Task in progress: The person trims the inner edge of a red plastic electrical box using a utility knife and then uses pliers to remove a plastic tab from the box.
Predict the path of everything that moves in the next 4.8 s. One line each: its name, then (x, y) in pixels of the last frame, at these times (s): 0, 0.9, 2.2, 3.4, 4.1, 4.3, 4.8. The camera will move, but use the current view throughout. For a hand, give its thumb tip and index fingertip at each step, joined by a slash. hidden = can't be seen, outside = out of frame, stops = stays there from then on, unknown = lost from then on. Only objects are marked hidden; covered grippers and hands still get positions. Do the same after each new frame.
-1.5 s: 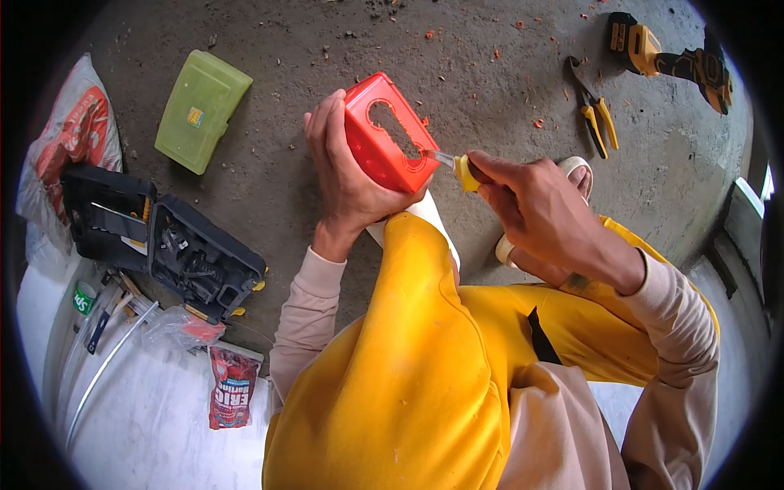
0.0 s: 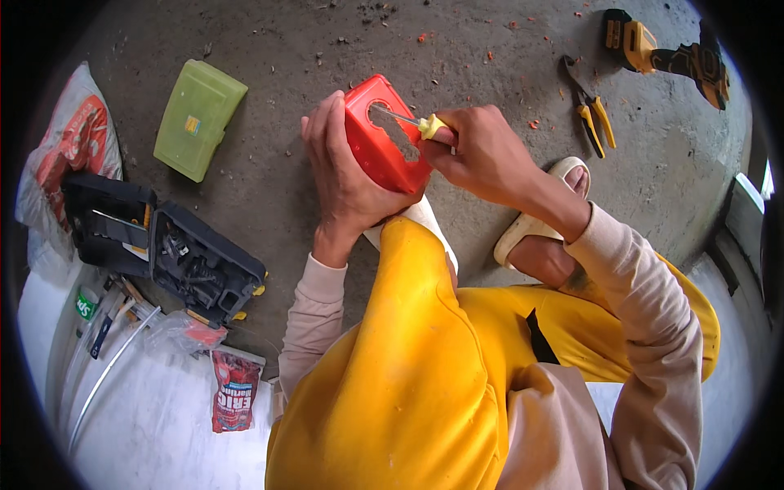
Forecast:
red plastic electrical box: (386, 135) (391, 135) (374, 149) (372, 152) (364, 156) (370, 150) (375, 149)
yellow and red utility knife: (432, 127) (465, 160) (465, 202) (458, 209) (471, 194) (474, 188) (471, 184)
left hand: (419, 171)/(344, 95) (410, 181)/(351, 84) (420, 181)/(330, 135) (424, 184)/(334, 143) (422, 191)/(322, 145) (418, 185)/(317, 137) (426, 183)/(342, 130)
right hand: (429, 151)/(444, 146) (469, 174)/(480, 163) (473, 203)/(482, 228) (463, 214)/(473, 237) (479, 177)/(474, 227) (477, 189)/(478, 197) (479, 191)/(492, 194)

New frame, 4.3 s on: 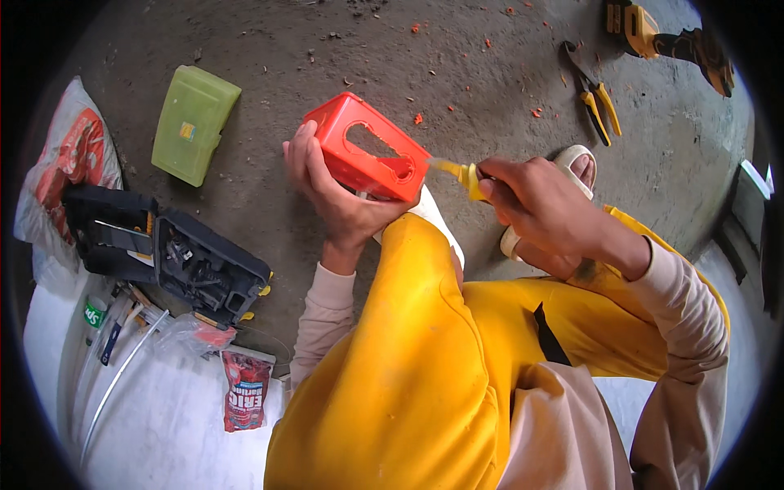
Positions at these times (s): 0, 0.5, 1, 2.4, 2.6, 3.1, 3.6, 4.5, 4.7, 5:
yellow and red utility knife: (475, 181) (473, 177) (464, 177) (464, 202) (453, 204) (447, 207) (447, 211) (467, 219) stops
left hand: (419, 179)/(310, 137) (426, 178)/(334, 129) (432, 180)/(352, 127) (425, 179)/(337, 136) (431, 185)/(343, 138) (437, 191)/(349, 142) (436, 197)/(351, 144) (435, 193)/(336, 147) stops
right hand: (478, 182)/(480, 190) (481, 184)/(495, 186) (478, 192)/(491, 188) (474, 206)/(487, 229) (457, 207)/(474, 231) (450, 211)/(462, 234) (449, 212)/(454, 240) (473, 213)/(483, 249) stops

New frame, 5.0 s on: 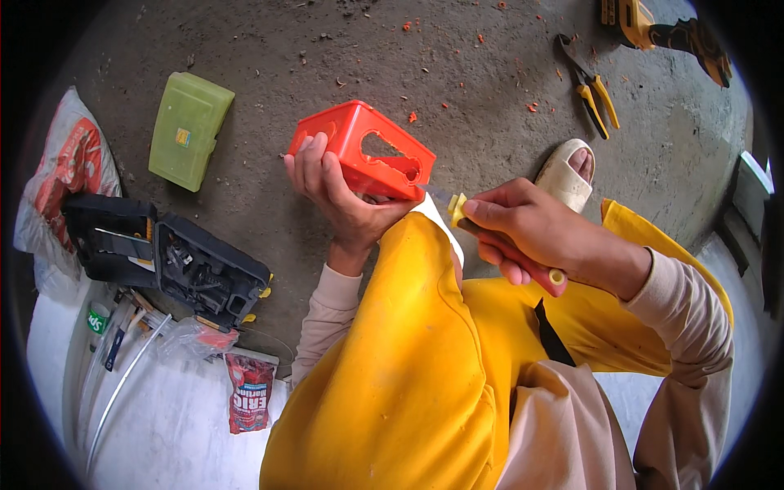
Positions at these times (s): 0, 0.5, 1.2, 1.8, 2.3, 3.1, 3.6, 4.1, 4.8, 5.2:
yellow and red utility knife: (463, 217) (460, 217) (453, 223) (462, 217) (477, 181) (456, 199) (465, 202) (465, 199) (449, 203) (454, 199)
left hand: (431, 190)/(333, 149) (430, 185)/(336, 150) (434, 197)/(342, 159) (438, 201)/(363, 167) (420, 187)/(307, 162) (425, 187)/(326, 157) (425, 185)/(323, 153) (427, 187)/(325, 154) (430, 188)/(340, 154) (433, 194)/(340, 157)
right hand: (467, 206)/(482, 247) (463, 203)/(473, 245) (451, 208)/(464, 246) (465, 216)/(480, 250) (482, 181)/(485, 214) (465, 227)/(474, 230) (471, 219)/(494, 221) (473, 215)/(494, 218) (449, 224)/(470, 219) (454, 219)/(475, 219)

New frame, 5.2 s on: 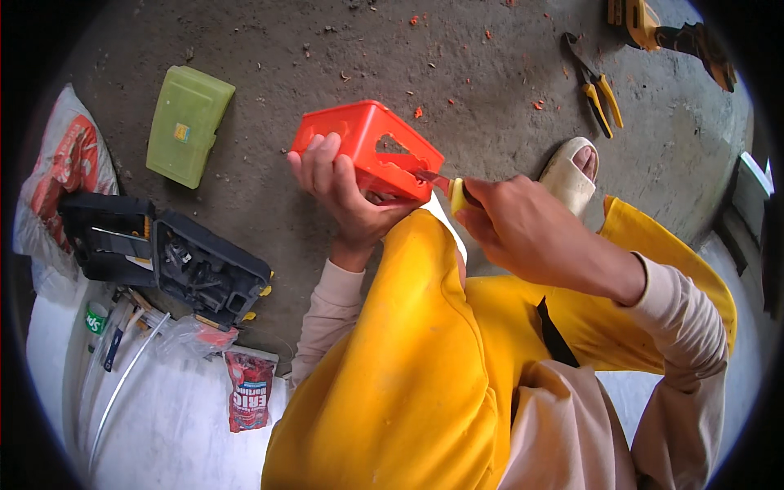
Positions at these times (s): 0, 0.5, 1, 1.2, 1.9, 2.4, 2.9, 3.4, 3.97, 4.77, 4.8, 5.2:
red plastic electrical box: (371, 151) (362, 152) (369, 158) (363, 170) (363, 166) (361, 169) (364, 168) stops
yellow and red utility knife: (461, 196) (443, 207) (433, 212) (430, 219) (439, 204) (457, 196) (457, 205) (445, 200) (466, 189) (460, 185) (459, 187) (451, 201)
left hand: (439, 191)/(346, 153) (425, 189)/(299, 148) (396, 208)/(313, 123) (363, 180)/(318, 121) (366, 190)/(335, 162) (361, 201)/(323, 176) (372, 200)/(331, 176) (382, 201)/(343, 179) (370, 193)/(330, 164) (385, 200)/(347, 170) (387, 202)/(346, 169) (397, 207)/(347, 168)
right hand: (461, 216)/(482, 216) (446, 218)/(472, 246) (436, 216)/(446, 235) (433, 227)/(443, 243) (442, 206)/(456, 239) (465, 207)/(482, 235) (465, 207)/(489, 245) (450, 196)/(469, 244) (475, 206)/(486, 201) (463, 206)/(474, 217) (463, 205)/(474, 210) (452, 216)/(466, 216)

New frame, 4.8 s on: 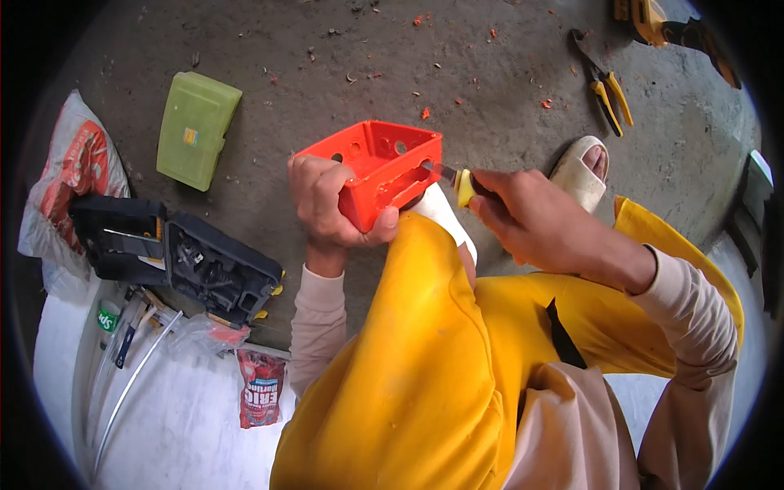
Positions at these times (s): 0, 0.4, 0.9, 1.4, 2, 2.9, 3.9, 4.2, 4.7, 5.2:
red plastic electrical box: (374, 169) (376, 169) (382, 166) (372, 157) (366, 157) (369, 137) (380, 129) (370, 131) stops
yellow and red utility knife: (468, 189) (460, 202) (458, 207) (479, 173) (456, 188) (464, 136) (432, 86) (415, 89) (411, 82) (415, 77)
left hand: (396, 204)/(354, 172) (406, 209)/(356, 170) (404, 205)/(352, 166) (374, 187)/(325, 129) (361, 198)/(319, 127) (301, 117)/(326, 80) (410, 182)/(323, 88) (403, 181)/(318, 86) (405, 191)/(316, 83) (405, 190)/(320, 82)
right hand: (471, 207)/(483, 212) (461, 217)/(475, 218) (466, 205)/(464, 238) (494, 199)/(489, 173) (473, 197)/(475, 219) (465, 162)/(474, 157) (389, 115)/(398, 113) (380, 121)/(387, 118) (374, 118)/(379, 113) (383, 119)/(387, 113)

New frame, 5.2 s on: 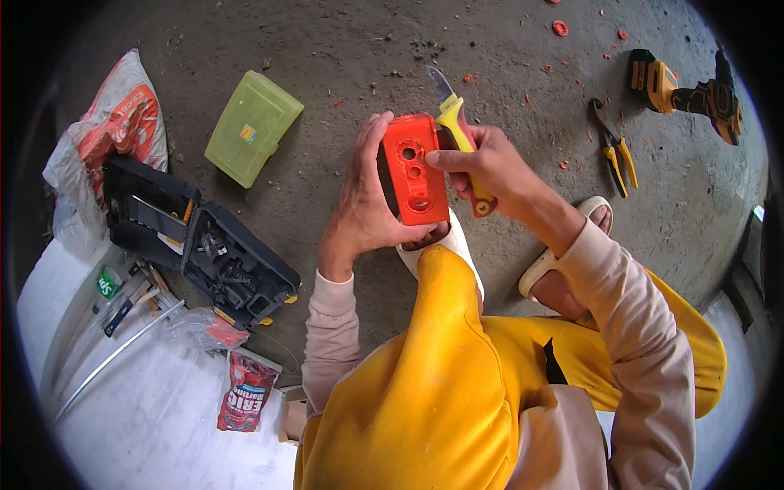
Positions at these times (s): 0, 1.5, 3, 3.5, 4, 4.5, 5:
red plastic electrical box: (415, 169) (384, 139) (428, 161) (430, 170) (435, 163) (437, 172) (452, 174)
yellow and red utility knife: (457, 127) (471, 104) (520, 127) (545, 174) stops
yellow-handled pliers: (615, 147) (615, 147) (615, 147) (613, 148) (619, 146) (553, 218) (511, 234)
left hand: (431, 225)/(380, 117) (328, 143)/(335, 119) (389, 193)/(387, 184) (417, 189)/(417, 177) (416, 181)/(391, 157) (398, 139)/(430, 127) (411, 166)/(430, 145)
right hand: (426, 159)/(429, 155) (440, 113)/(438, 113) (519, 148)/(523, 142) (592, 162)/(601, 147) (610, 169)/(621, 161) (567, 268)/(550, 243) (540, 296)/(521, 248)

